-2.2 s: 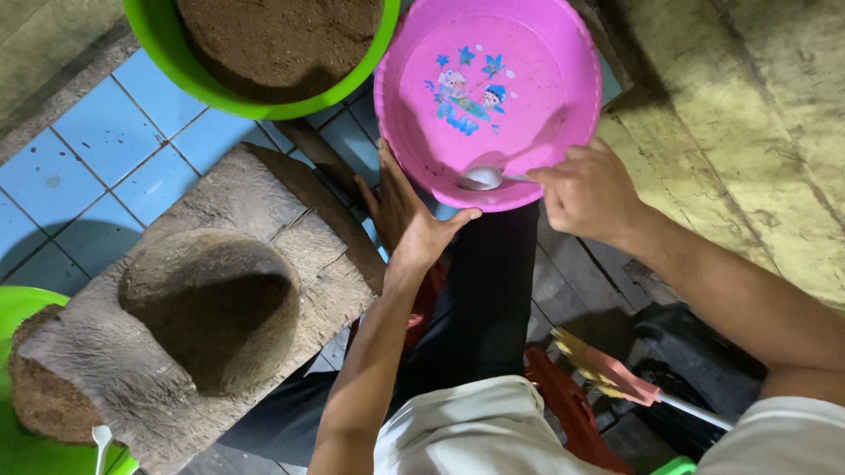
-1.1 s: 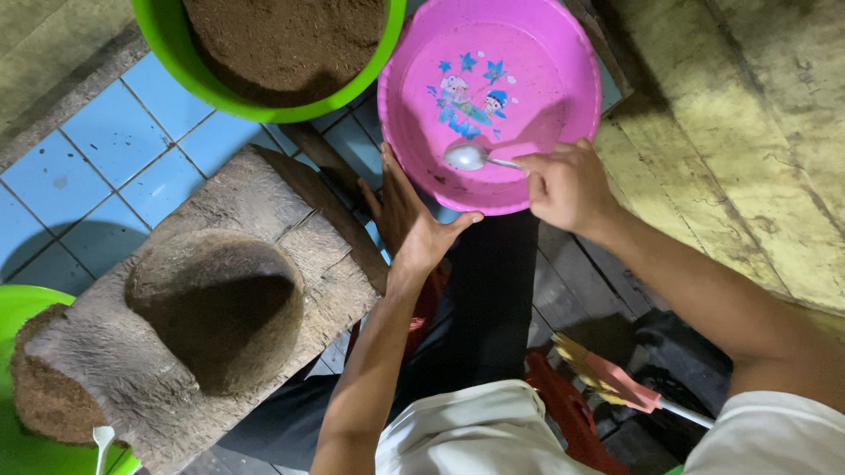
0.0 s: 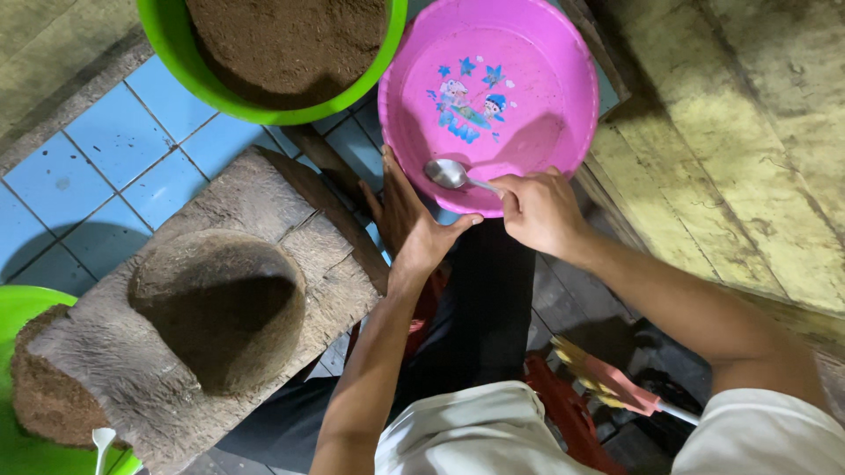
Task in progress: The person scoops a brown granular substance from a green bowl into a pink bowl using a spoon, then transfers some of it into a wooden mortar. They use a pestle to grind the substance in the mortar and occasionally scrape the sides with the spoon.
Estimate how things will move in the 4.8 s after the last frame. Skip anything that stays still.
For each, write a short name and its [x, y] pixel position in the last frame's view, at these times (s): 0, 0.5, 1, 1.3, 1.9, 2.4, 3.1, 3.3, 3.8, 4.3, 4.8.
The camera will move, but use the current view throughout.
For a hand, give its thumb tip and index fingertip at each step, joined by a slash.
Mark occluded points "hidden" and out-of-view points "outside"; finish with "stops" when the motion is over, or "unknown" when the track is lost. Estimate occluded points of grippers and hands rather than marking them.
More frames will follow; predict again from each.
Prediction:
metal spoon: [473, 182] [471, 173] [357, 29] outside [465, 143] [486, 110] [455, 116] [490, 164] [471, 110] [502, 157] [518, 180]
right hand: [508, 195]/[490, 189] [507, 174]/[491, 170] [410, 37]/[385, 31] outside [507, 152]/[490, 146] [522, 122]/[506, 114] [492, 118]/[462, 113] [528, 156]/[504, 159] [510, 122]/[491, 117] [545, 161]/[526, 158] [559, 189]/[547, 185]

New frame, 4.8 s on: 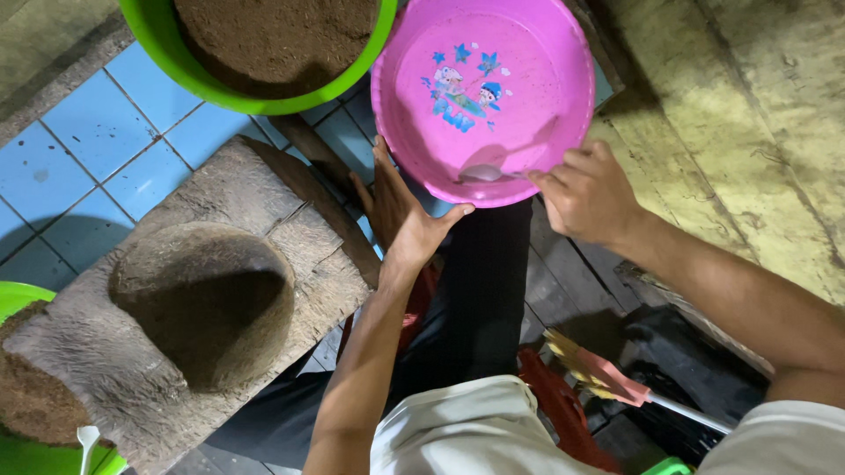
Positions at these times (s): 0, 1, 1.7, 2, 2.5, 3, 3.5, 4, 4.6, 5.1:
metal spoon: [508, 174] [478, 170] [444, 138] [378, 20] outside [274, 278] outside outside [29, 366] [36, 374]
left hand: [473, 204]/[378, 152] [470, 205]/[375, 152] [472, 208]/[372, 154] [471, 201]/[364, 149] [422, 189]/[363, 152] [314, 439]/[235, 345] outside outside/[7, 460] [45, 403]/[58, 389] [43, 406]/[46, 391]
right hand: [549, 184]/[537, 180] [510, 174]/[505, 182] [488, 144]/[469, 140] [432, 28]/[412, 21] outside [349, 295]/[337, 253] outside outside outside outside

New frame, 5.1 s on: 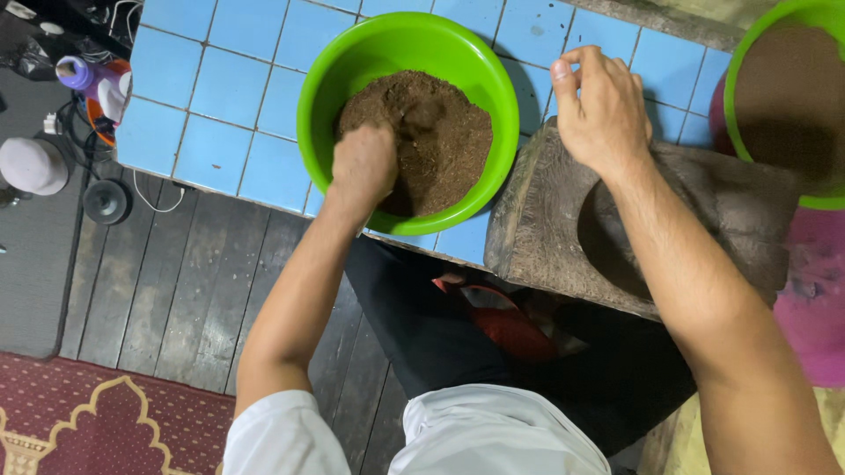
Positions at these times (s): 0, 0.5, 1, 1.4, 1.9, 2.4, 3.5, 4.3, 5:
metal spoon: [399, 128] [404, 130] [410, 132] [416, 162] [407, 157] [402, 158] [398, 147] [560, 161] [621, 206]
left hand: [378, 149]/[382, 141] [384, 113]/[390, 109] [387, 160]/[387, 163] [399, 167]/[401, 165] [383, 168]/[396, 166] [379, 168]/[394, 164] [372, 156]/[392, 155] [529, 169]/[533, 161] [582, 219]/[600, 214]
right hand: [562, 65]/[567, 67] [562, 65]/[569, 69] [561, 67]/[567, 67] [561, 65]/[568, 67] [562, 64]/[567, 68] [561, 64]/[568, 67] [649, 60]/[603, 62] [692, 155]/[631, 151] [830, 192]/[744, 165]

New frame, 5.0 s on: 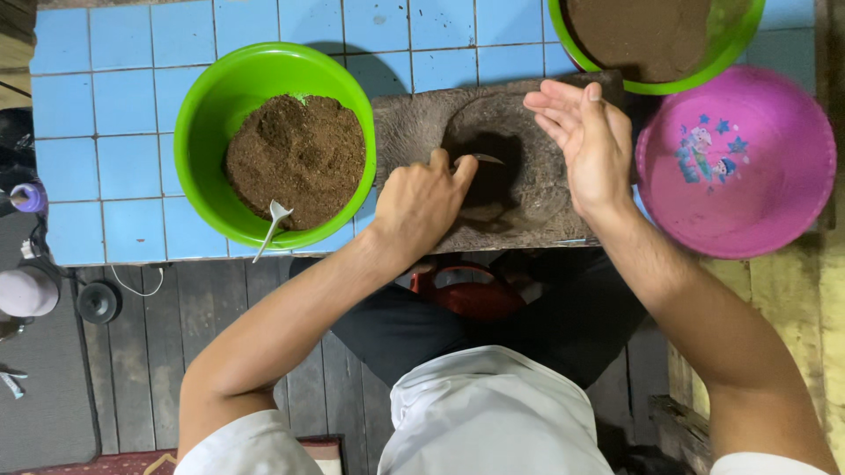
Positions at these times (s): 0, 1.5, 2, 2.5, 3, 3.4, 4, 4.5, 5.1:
metal spoon: [471, 158] [314, 190] [317, 178] [327, 182] [326, 185] [289, 186] [239, 183] [275, 159] [466, 166]
left hand: [442, 182]/[458, 171] [302, 216]/[308, 217] [311, 213]/[315, 202] [313, 202]/[323, 184] [311, 201]/[324, 190] [268, 205]/[292, 189] [205, 209]/[242, 191] [234, 178]/[271, 169] [427, 196]/[447, 171]
right hand: [597, 87]/[544, 86] [326, 66]/[318, 68] [328, 60]/[321, 67] [329, 56]/[319, 64] [332, 53]/[323, 62] [322, 58]/[312, 65] [319, 77]/[298, 96] [365, 72]/[335, 97] [652, 54]/[576, 57]

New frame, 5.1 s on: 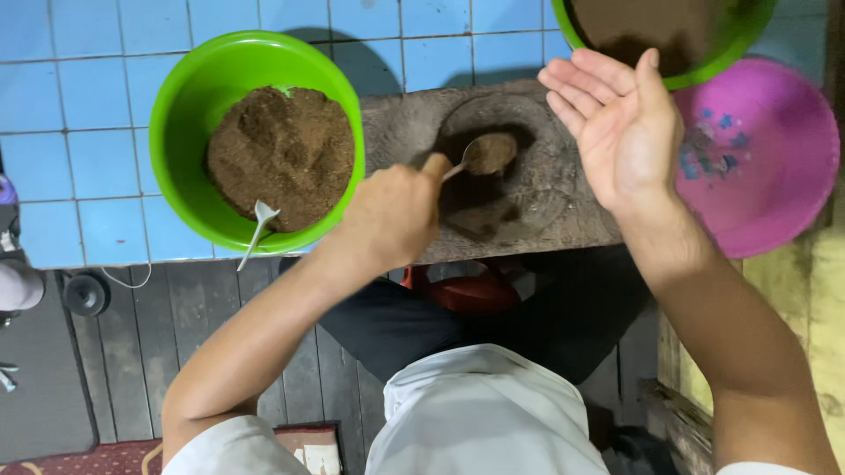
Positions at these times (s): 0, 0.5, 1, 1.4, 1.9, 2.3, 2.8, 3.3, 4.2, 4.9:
metal spoon: [456, 170] [448, 152] [278, 159] [275, 186] [296, 189] [253, 196] [235, 178] [426, 162] [255, 178] [311, 164]
left hand: [416, 202]/[436, 174] [408, 197]/[425, 174] [246, 211]/[254, 181] [244, 225]/[248, 199] [270, 211]/[281, 209] [216, 221]/[240, 213] [175, 217]/[215, 193] [378, 196]/[422, 173] [219, 232]/[231, 189] [277, 209]/[287, 182]
right hand: [656, 56]/[573, 55] [646, 62]/[562, 60] [447, 30]/[388, 49] [320, 60]/[291, 83] [296, 62]/[272, 90] [290, 69]/[270, 95] [306, 89]/[281, 110] [588, 51]/[520, 54] [307, 58]/[287, 76] [347, 73]/[326, 81]

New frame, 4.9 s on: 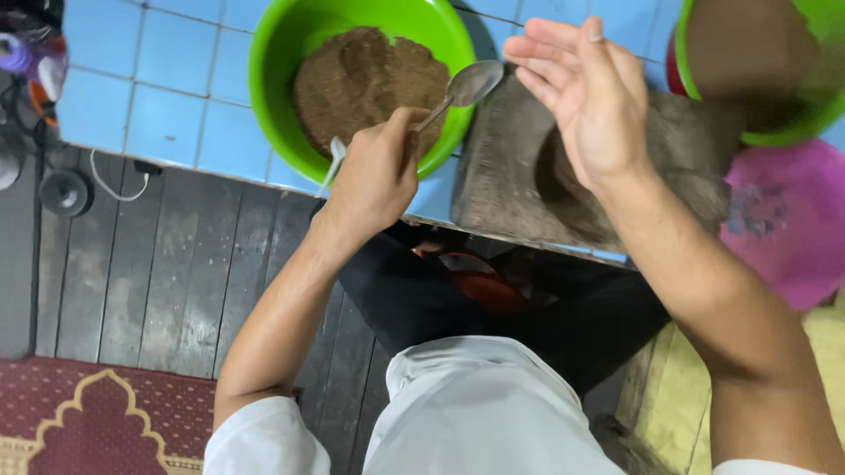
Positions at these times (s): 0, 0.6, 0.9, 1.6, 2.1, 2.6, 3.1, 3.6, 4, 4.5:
metal spoon: [437, 112] [532, 151] [548, 156] [541, 157] [541, 157] [541, 157] [541, 157] [540, 131] [549, 133] hidden
dark wooden pestle: hidden hidden hidden [653, 253] [652, 262] [729, 324] [736, 310] [587, 216] [581, 211] [643, 139]
left hand: [410, 142]/[427, 119] [520, 149]/[507, 142] [556, 149]/[557, 148] [669, 268]/[638, 250] [675, 306]/[658, 269] [728, 372]/[776, 363] outside [628, 183]/[667, 146] [619, 172]/[645, 143] [703, 114]/[695, 109]
right hand: [594, 22]/[529, 29] [753, 66]/[661, 57] [734, 102]/[665, 97] [652, 252]/[654, 244] [661, 255]/[657, 257] [714, 395]/[705, 368] [806, 419]/[812, 408] [559, 152]/[538, 122] [581, 143]/[574, 133] [651, 183]/[647, 169]

